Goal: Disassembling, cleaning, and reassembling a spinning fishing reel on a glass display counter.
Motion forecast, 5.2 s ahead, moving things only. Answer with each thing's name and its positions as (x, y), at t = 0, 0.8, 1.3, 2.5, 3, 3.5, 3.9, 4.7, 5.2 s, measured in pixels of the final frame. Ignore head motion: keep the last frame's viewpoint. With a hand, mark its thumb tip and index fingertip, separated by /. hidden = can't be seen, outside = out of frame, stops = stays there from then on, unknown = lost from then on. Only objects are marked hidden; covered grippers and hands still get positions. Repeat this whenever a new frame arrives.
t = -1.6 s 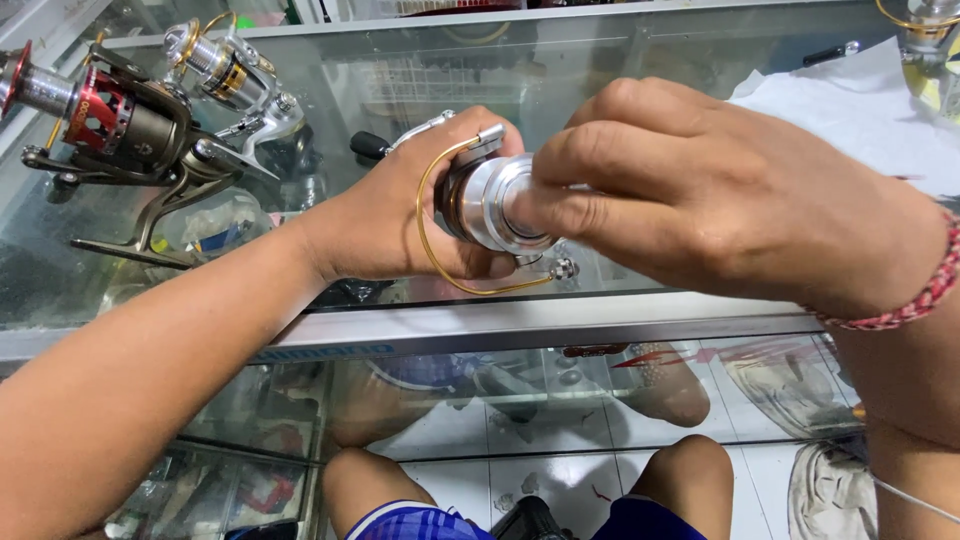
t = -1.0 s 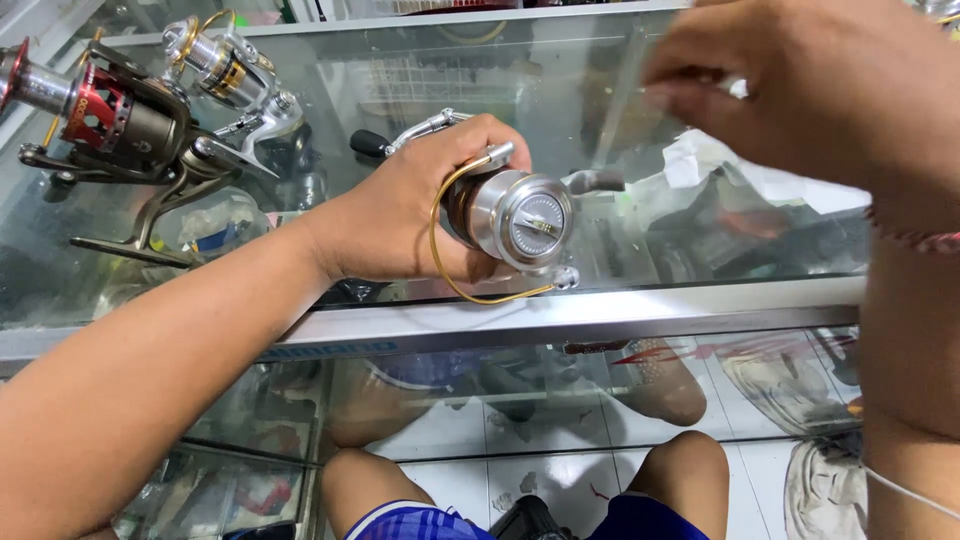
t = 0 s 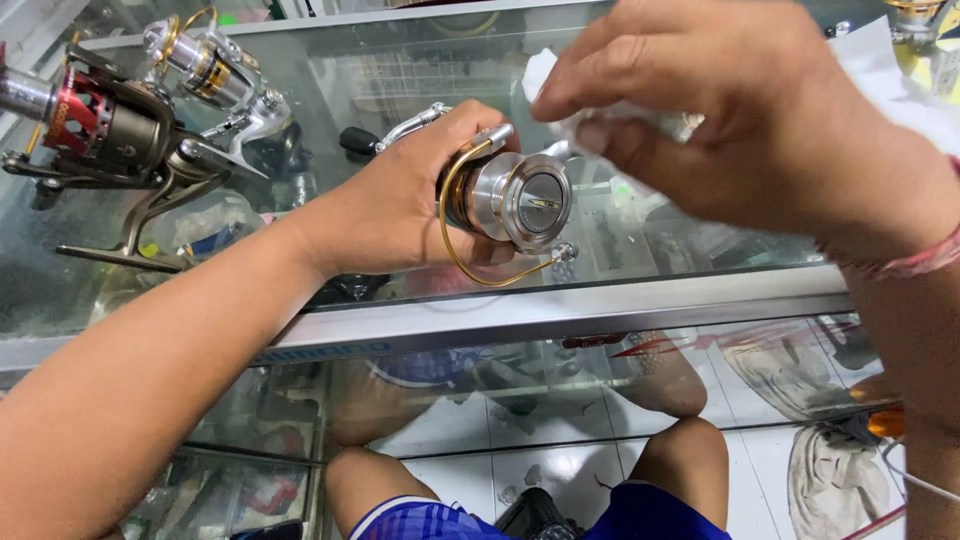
silver spinning reel with gold bail: (507, 197) (499, 200) (502, 200) (557, 75) (556, 67) (559, 63) (566, 54) (572, 58) (577, 73)
reel crank handle with black knob: (399, 129) (399, 129) (399, 129) (399, 129) (445, 116) (420, 72) (437, 187) (457, 193) (468, 253)
small crumpled white tissue: (578, 108) (602, 212) (657, 175) (693, 150) stops
left hand: (509, 260)/(507, 161) (508, 265)/(505, 170) (507, 267)/(506, 170) (422, 104)/(423, 90) (447, 128)/(456, 114) (415, 81)/(414, 70) (470, 125)/(464, 125) (471, 140)/(470, 144) (480, 201)/(483, 196)
right hand: (579, 151)/(553, 124) (559, 195)/(563, 163) (636, 212)/(607, 187) (706, 104)/(725, 162) (690, 94)/(688, 153) (693, 94)/(685, 156) (696, 81)/(687, 152) (686, 95)/(673, 164) (705, 157)/(703, 231)

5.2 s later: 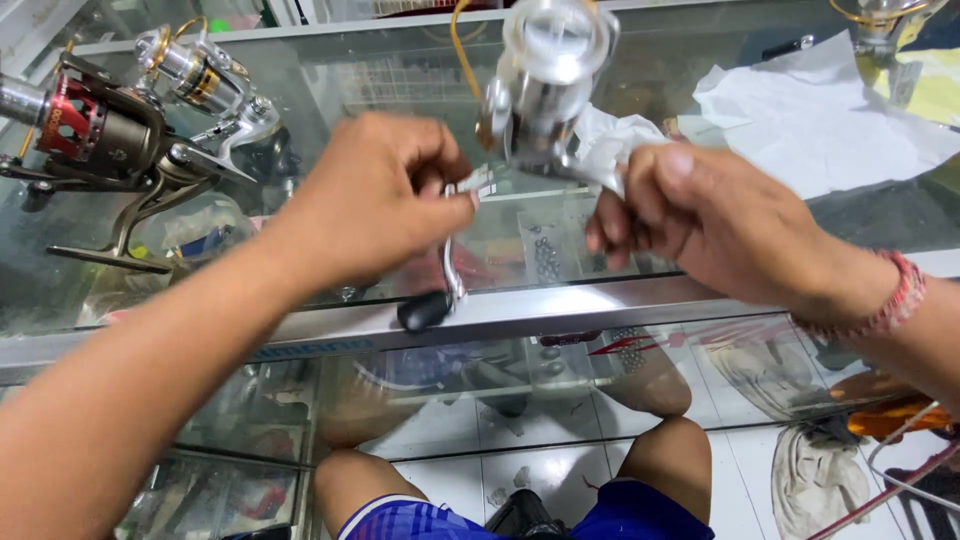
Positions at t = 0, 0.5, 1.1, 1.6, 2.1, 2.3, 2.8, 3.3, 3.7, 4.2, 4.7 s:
silver spinning reel with gold bail: (547, 90) (563, 190) (566, 189) (569, 199) (549, 252) (511, 212) (323, 103) (349, 91) (418, 126) (492, 116) (489, 108)
reel crank handle with black knob: (449, 258) (454, 397) (452, 422) (463, 446) (493, 420) (490, 396) (321, 296) (341, 251) (352, 228) (407, 214) (403, 199)
small metal handle screw cap: (399, 175) (399, 175) (399, 175) (399, 175) (399, 175) (399, 175) hidden hidden hidden (553, 171) (544, 167)
left hand: (460, 208)/(463, 203) (475, 305)/(464, 294) (464, 322)/(450, 323) (478, 337)/(468, 332) (510, 336)/(487, 337) (511, 301)/(490, 226) (389, 79)/(347, 72) (343, 107)/(377, 47) (437, 163)/(449, 117) (511, 169)/(506, 151) (515, 163)/(516, 138)
right hand: (665, 169)/(666, 237) (722, 284)/(711, 357) (741, 291)/(719, 371) (725, 320)/(717, 401) (706, 436)/(694, 479) (675, 413)/(649, 445) (522, 269)/(510, 239) (413, 228)/(355, 194) (545, 193)/(540, 205) (552, 177)/(547, 177) (546, 189)/(558, 168)

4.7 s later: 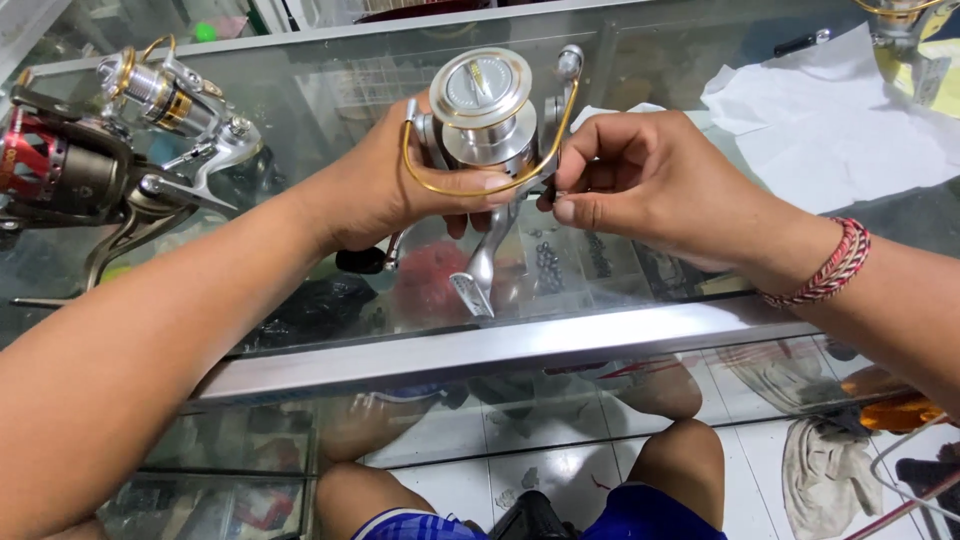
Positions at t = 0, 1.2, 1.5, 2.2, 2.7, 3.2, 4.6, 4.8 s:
silver spinning reel with gold bail: (486, 132) (502, 130) (505, 136) (514, 156) stops
reel crank handle with black knob: (393, 247) (412, 274) stops
left hand: (516, 193)/(516, 162) (524, 203)/(523, 119) (524, 200)/(528, 120) (525, 237)/(525, 107) (516, 246)/(522, 119) (515, 249)/(523, 118) (517, 247)/(525, 120) (517, 245)/(526, 131)
right hand: (550, 214)/(562, 191) (544, 202)/(567, 150) (550, 212)/(554, 180) (552, 222)/(561, 213) (543, 222)/(544, 192) (551, 223)/(540, 206) (548, 217)/(554, 119) (540, 211)/(539, 123)

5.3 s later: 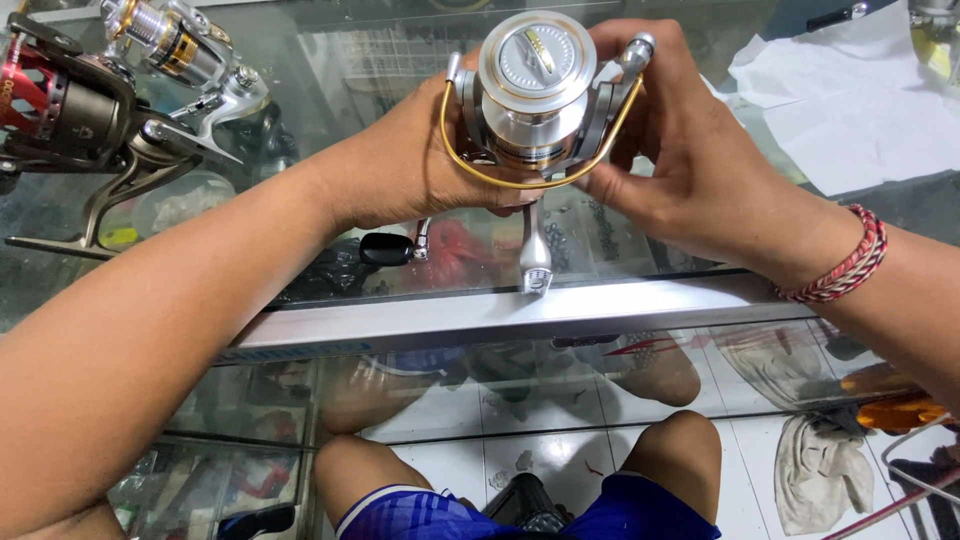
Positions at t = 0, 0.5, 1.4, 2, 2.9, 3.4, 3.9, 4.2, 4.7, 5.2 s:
left hand: (537, 204)/(550, 81) (538, 204)/(551, 82) (536, 208)/(556, 64) (543, 207)/(563, 77) (542, 208)/(564, 83) (542, 210)/(569, 69) stops
right hand: (566, 169)/(580, 59) (579, 172)/(576, 64) (580, 174)/(586, 44) (578, 193)/(584, 142) (570, 205)/(592, 47) (574, 200)/(583, 53) (575, 211)/(585, 39) (582, 197)/(590, 35) (582, 212)/(568, 39) (576, 209)/(570, 28)

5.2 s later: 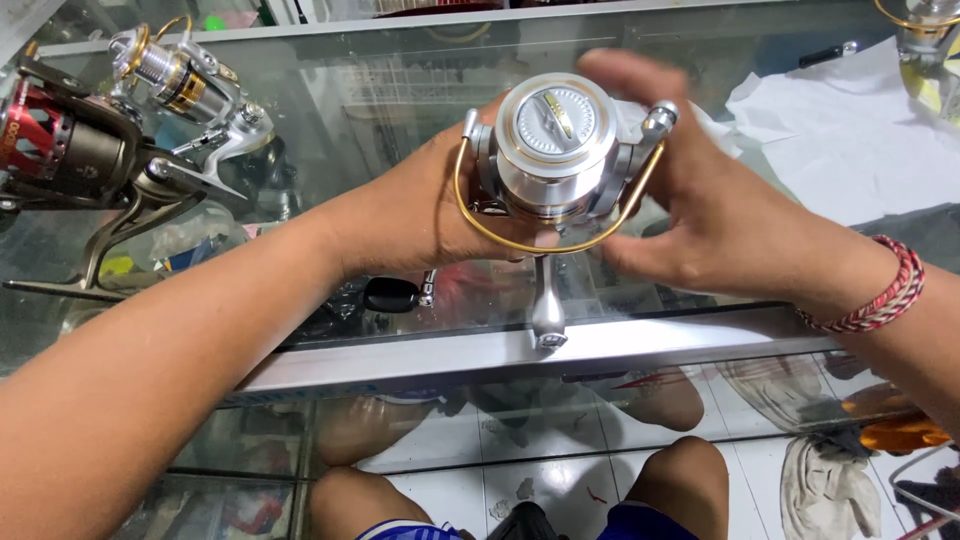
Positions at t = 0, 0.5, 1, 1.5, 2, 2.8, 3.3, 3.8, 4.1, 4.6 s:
left hand: (555, 249)/(576, 108) (552, 247)/(572, 124) (551, 250)/(571, 134) (547, 258)/(568, 108) (554, 250)/(575, 118) (552, 251)/(575, 115) (552, 252)/(574, 115) (553, 253)/(575, 110) (553, 253)/(576, 114) (555, 255)/(584, 107)
right hand: (584, 246)/(577, 73) (592, 245)/(572, 86) (595, 233)/(595, 72) (592, 234)/(594, 74) (599, 232)/(593, 55) (585, 229)/(604, 64) (587, 225)/(606, 168) (580, 230)/(580, 117) (578, 238)/(585, 99) (584, 232)/(600, 92)

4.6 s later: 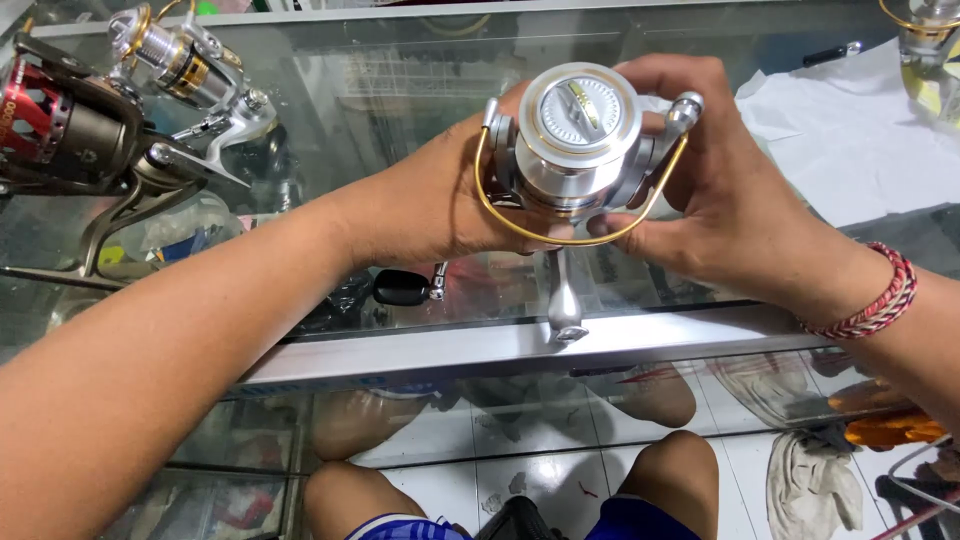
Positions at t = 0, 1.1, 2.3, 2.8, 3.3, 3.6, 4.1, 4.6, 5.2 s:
silver spinning reel with gold bail: (574, 150) (572, 145) (567, 147) (561, 145) (556, 147) (559, 150) (530, 128) (536, 131) (540, 136)
reel crank handle with black knob: (439, 278) (437, 274) (438, 273) (436, 271) (434, 272) (433, 274) (429, 256) stops
small crumpled white tissue: (654, 111) (654, 111) (654, 111) (654, 111) (662, 210) (663, 209) (663, 209) hidden hidden
large white tissue sheet: (852, 132) (852, 132) (852, 132) (852, 132) (852, 132) (852, 132) outside (887, 170) (887, 170)
left hand: (570, 243)/(601, 95) (563, 242)/(590, 89) (564, 241)/(593, 90) (559, 242)/(586, 113) (554, 241)/(578, 121) (549, 249)/(576, 126) (530, 223)/(551, 118) (530, 231)/(557, 103) (534, 235)/(562, 113)
right hand: (596, 222)/(619, 79) (590, 214)/(611, 78) (585, 210)/(612, 84) (692, 126)/(687, 79) (649, 209)/(616, 168) (752, 169)/(747, 102) (696, 188)/(684, 142) (547, 196)/(559, 114) (548, 199)/(560, 90)

